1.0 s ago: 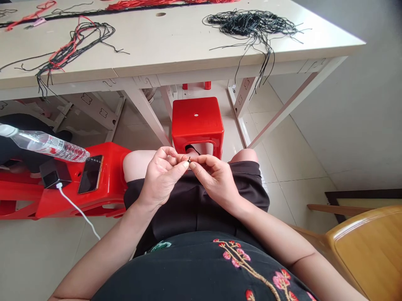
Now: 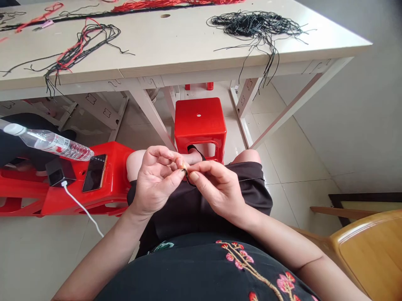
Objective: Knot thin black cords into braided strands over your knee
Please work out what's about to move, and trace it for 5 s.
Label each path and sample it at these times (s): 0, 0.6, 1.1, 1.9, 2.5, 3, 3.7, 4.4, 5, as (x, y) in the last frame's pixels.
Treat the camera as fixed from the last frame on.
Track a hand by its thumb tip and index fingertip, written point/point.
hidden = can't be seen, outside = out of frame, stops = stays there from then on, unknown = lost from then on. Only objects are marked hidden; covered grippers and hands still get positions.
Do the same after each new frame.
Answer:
thin black knotted cord: (187, 171) (191, 180) (192, 181) (197, 178) (193, 175) (191, 174) (194, 173) (195, 168) (197, 170)
left hand: (187, 172)/(171, 159) (193, 182)/(179, 159) (191, 182)/(177, 159) (195, 180)/(184, 156) (194, 179)/(179, 178) (190, 175)/(174, 170) (194, 175)/(178, 163) (194, 172)/(182, 169) (197, 176)/(193, 171)
right hand: (191, 176)/(186, 175) (191, 183)/(195, 184) (191, 186)/(195, 185) (193, 184)/(199, 182) (189, 177)/(197, 178) (195, 175)/(192, 177) (195, 176)/(198, 177) (195, 170)/(200, 171) (196, 170)/(201, 170)

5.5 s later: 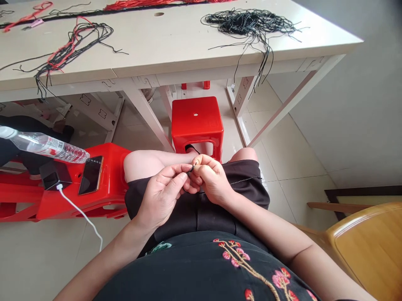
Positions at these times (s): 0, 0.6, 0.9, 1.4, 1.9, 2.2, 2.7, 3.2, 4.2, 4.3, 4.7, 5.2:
left hand: (189, 174)/(191, 169) (192, 175)/(191, 172) (194, 175)/(191, 178) (190, 172)/(188, 178) (190, 170)/(189, 176) (191, 172)/(189, 179) (190, 173)/(192, 171) (182, 170)/(185, 176) (178, 163)/(173, 183) (178, 161)/(169, 184) (188, 166)/(172, 188) (191, 175)/(195, 166)
right hand: (192, 166)/(195, 168) (197, 167)/(199, 167) (193, 169)/(196, 169) (192, 163)/(191, 164) (193, 159)/(192, 168) (188, 167)/(193, 169) (190, 162)/(195, 170) (185, 170)/(186, 167) (197, 161)/(199, 174) (197, 162)/(200, 177) (199, 163)/(212, 177) (197, 159)/(204, 175)

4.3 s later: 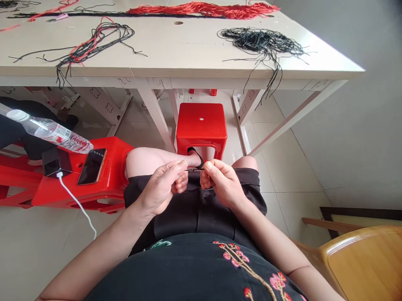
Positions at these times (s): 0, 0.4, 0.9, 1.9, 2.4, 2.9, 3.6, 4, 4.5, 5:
thin black knotted cord: (196, 170) (200, 173) (202, 168) (186, 163) (186, 161) (184, 166) (188, 154) (192, 160) (185, 169) (184, 168)
left hand: (187, 160)/(176, 181) (197, 165)/(179, 186) (197, 175)/(202, 167) (176, 150)/(178, 153) (185, 155)/(179, 155) (184, 163)/(183, 162) (167, 152)/(164, 139) (187, 162)/(192, 158) (180, 158)/(184, 159) (179, 155)/(184, 156)
right hand: (206, 163)/(206, 178) (208, 164)/(218, 179) (205, 160)/(210, 177) (187, 169)/(189, 174) (184, 167)/(185, 162) (183, 169)/(181, 172) (195, 164)/(196, 175) (197, 165)/(198, 176) (188, 175)/(192, 184) (186, 174)/(185, 170)

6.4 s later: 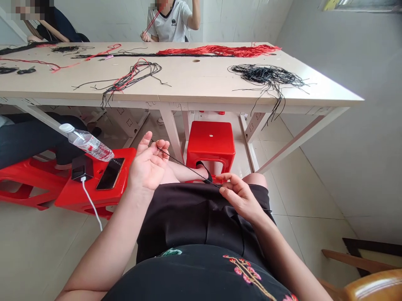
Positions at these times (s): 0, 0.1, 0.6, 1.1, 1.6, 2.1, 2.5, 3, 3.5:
thin black knotted cord: (192, 170) (192, 167) (190, 162) (187, 164) (179, 154) (191, 133) (249, 119) (234, 84) (221, 108)
left hand: (158, 145)/(151, 134) (158, 147)/(150, 134) (169, 137)/(164, 126) (186, 147)/(181, 127) (145, 118)/(132, 103) (115, 120)/(103, 112) (184, 119)/(180, 93) unknown
right hand: (220, 187)/(217, 181) (222, 185)/(222, 178) (207, 183)/(205, 167) (190, 168)/(183, 167) (200, 174)/(200, 185) (267, 145)/(260, 153) (256, 118)/(256, 132) (275, 93)/(273, 108) (219, 119)/(214, 112)

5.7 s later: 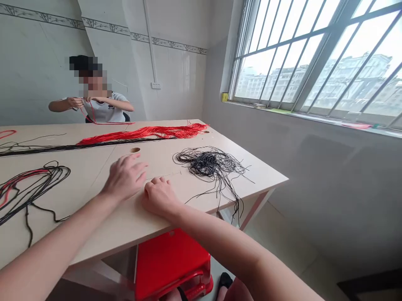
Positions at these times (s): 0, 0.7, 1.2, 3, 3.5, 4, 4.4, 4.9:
left hand: (150, 166)/(150, 161) (154, 167)/(156, 167) (155, 168)/(157, 167) (157, 172)/(160, 172) (157, 170)/(159, 170) (151, 165)/(153, 166) (156, 173)/(162, 168) (155, 169)/(158, 168)
right hand: (145, 195)/(148, 193) (225, 157)/(219, 155) (212, 149)/(212, 146) unknown

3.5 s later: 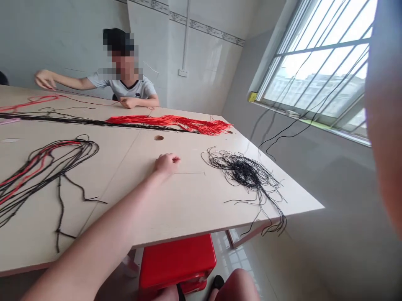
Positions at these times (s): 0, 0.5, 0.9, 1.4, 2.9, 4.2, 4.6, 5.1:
loose thin black cord strands: hidden (181, 201) (181, 201) (179, 200) (165, 174) (167, 171) (179, 175) (170, 160)
left hand: (180, 162)/(181, 162) (176, 156)/(177, 157) (180, 166)/(186, 161) (179, 162)/(183, 161) (140, 148)/(136, 144) (133, 140)/(138, 137) (178, 153)/(185, 153) (153, 147)/(161, 143)

